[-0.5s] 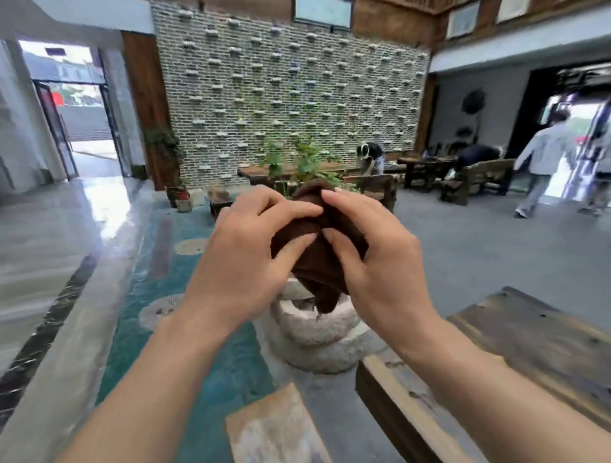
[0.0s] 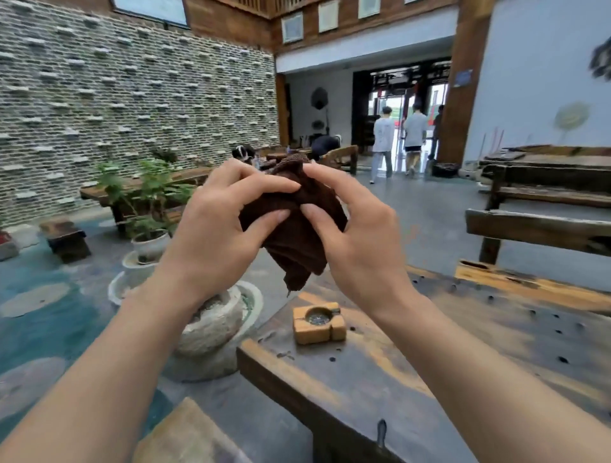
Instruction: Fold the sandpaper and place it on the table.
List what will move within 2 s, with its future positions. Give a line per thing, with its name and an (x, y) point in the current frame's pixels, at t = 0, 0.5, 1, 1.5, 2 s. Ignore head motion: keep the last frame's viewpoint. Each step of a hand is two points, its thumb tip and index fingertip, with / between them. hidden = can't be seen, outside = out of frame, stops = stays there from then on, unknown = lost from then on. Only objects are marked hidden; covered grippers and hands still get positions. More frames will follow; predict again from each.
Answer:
dark brown folded sandpaper sheet: (293, 224) outside outside outside outside
left hand: (286, 210)/(296, 181) outside outside outside (501, 461)/(500, 435)
right hand: (307, 205)/(303, 163) outside outside outside outside/(536, 460)

